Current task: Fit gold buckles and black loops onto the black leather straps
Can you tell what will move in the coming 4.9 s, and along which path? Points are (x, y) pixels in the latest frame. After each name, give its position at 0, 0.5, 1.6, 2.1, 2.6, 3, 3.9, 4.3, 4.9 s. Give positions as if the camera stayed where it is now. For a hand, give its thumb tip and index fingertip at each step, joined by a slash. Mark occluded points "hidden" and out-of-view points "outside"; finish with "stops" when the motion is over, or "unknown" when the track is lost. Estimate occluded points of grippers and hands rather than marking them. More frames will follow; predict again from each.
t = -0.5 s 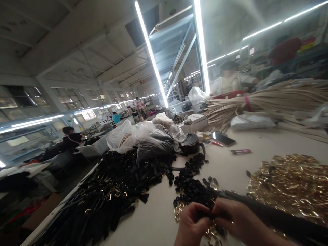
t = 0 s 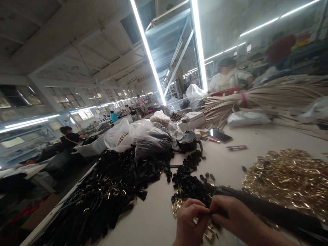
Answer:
black leather strap: (210, 213) (217, 198) (206, 208) (205, 210) (206, 213) (207, 215) (208, 207) (204, 210) (208, 212)
left hand: (208, 214)/(212, 214) (187, 196)/(190, 204) (194, 203)/(195, 212) (195, 202)/(197, 214) (196, 205)/(197, 215) (196, 207)/(198, 218) (191, 204)/(190, 208) (189, 203)/(188, 208) (199, 209)/(198, 215)
right hand: (216, 213)/(215, 216) (215, 200)/(216, 200) (211, 211)/(209, 206) (209, 208)/(222, 220) (209, 208)/(226, 225) (209, 207)/(225, 226) (213, 220)/(208, 206) (210, 226)/(206, 215) (209, 215)/(207, 212)

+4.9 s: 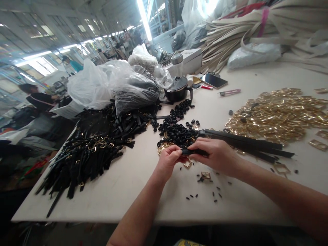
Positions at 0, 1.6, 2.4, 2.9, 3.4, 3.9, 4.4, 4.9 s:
black leather strap: (191, 152) (201, 142) (197, 145) (193, 145) (195, 149) (195, 150) (201, 137) (198, 139)
small black loop: hidden hidden (173, 144) (184, 144) (188, 148) (190, 149) hidden hidden
left hand: (183, 151)/(181, 154) (173, 199)/(173, 197) (174, 142)/(172, 144) (183, 142)/(182, 145) (188, 148)/(183, 146) (194, 151)/(188, 149) (180, 148)/(177, 147) (182, 151)/(181, 148)
right hand: (192, 154)/(190, 152) (197, 143)/(199, 144) (195, 146)/(197, 146) (195, 145)/(198, 147) (193, 150)/(190, 145) (190, 153)/(191, 149) (197, 139)/(196, 140) (195, 140)/(194, 140)

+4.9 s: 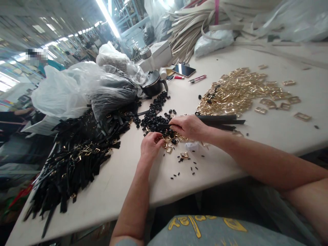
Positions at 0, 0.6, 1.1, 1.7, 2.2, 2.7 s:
black leather strap: (173, 126) (172, 127) (169, 129) (169, 133) (167, 133) (169, 129)
small gold buckle: (165, 142) (155, 132) (155, 134) (160, 134) hidden hidden
left hand: (163, 140)/(163, 137) (153, 131)/(152, 134) (152, 130)/(153, 132) (159, 132)/(157, 134) (169, 135)/(165, 132) (163, 135)/(162, 133)
right hand: (170, 127)/(171, 127) (170, 128)/(172, 130) (169, 131)/(171, 134) (167, 134)/(168, 135) unknown

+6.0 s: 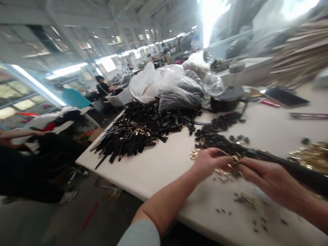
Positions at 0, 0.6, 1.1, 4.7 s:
left hand: (236, 160)/(231, 159) (227, 153)/(228, 159) (234, 161)/(228, 159) unknown
right hand: (237, 168)/(235, 173) (242, 166)/(242, 173) (244, 168)/(245, 175) (241, 174)/(248, 179)

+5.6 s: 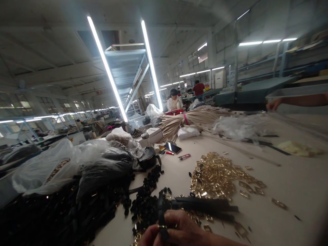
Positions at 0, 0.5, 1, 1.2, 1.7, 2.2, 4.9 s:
black leather strap: (162, 217) (156, 199) (144, 226) (148, 222) (154, 209) (153, 214) (156, 218)
small gold buckle: (162, 228) (162, 226) (161, 235) (164, 231) (165, 225) (165, 226) hidden
right hand: (161, 235)/(160, 234) (161, 224)/(159, 227) (161, 242)/outside (162, 234)/(168, 244) (163, 222)/(168, 229) (163, 227)/(169, 234) unknown

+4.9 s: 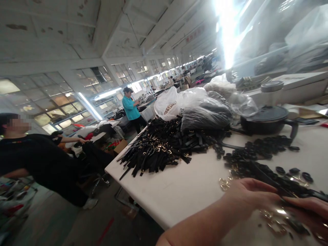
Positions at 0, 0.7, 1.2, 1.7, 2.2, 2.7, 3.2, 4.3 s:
black leather strap: (274, 189) (274, 190) (276, 188) (279, 197) (280, 196) (282, 197) (282, 195) (263, 177)
small gold buckle: hidden hidden (289, 205) hidden hidden hidden hidden (283, 199)
left hand: (284, 200)/(275, 192) (279, 199)/(275, 194) (281, 199)/(270, 194) (286, 201)/(275, 200) (290, 203)/(277, 195) (285, 204)/(280, 199) (281, 195)/(277, 193) (278, 198)/(280, 199)

